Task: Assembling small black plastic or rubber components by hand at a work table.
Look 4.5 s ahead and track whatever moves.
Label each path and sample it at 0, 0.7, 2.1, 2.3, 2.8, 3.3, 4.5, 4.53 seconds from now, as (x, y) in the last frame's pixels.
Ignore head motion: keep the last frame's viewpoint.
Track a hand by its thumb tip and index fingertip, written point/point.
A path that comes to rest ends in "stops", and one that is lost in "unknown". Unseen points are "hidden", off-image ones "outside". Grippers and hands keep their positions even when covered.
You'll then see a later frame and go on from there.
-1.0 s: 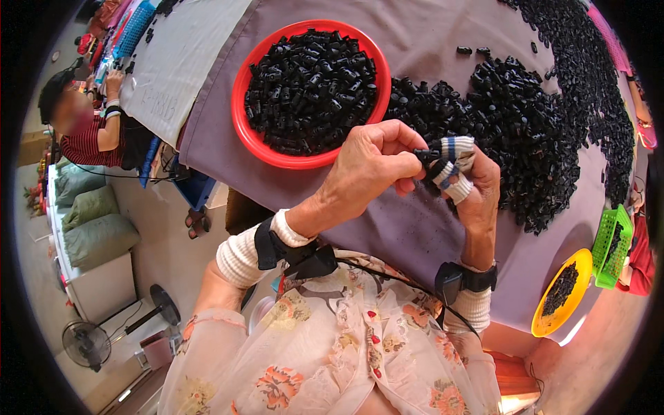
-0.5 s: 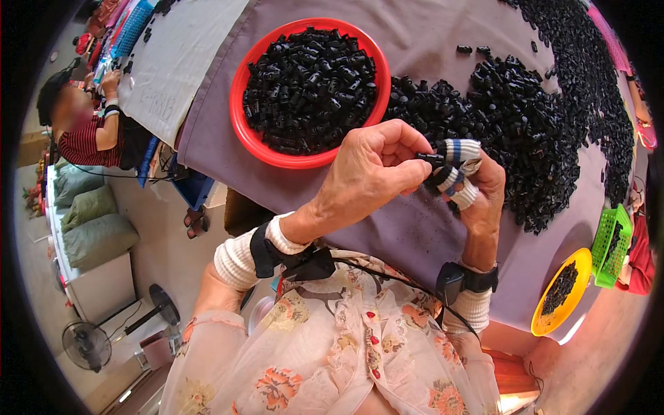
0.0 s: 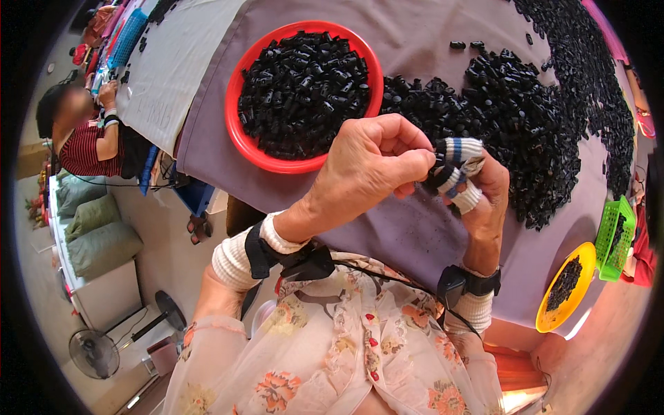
small black plastic component: (436, 160) (340, 102) hidden hidden hidden hidden hidden hidden
small black plastic component: hidden hidden (444, 127) (465, 112) (470, 115) (462, 114) (470, 137) (470, 137)
left hand: (429, 159)/(427, 155) (331, 109)/(336, 98) (428, 117)/(444, 112) (449, 104)/(458, 108) (451, 101)/(470, 98) (442, 102)/(461, 96) (452, 129)/(466, 130) (452, 129)/(466, 130)
right hand: (444, 182)/(442, 156) (448, 152)/(442, 147) (469, 148)/(469, 123) (456, 152)/(470, 109) (468, 137)/(479, 95) (472, 139)/(480, 110) (459, 159)/(473, 113) (459, 159)/(473, 113)

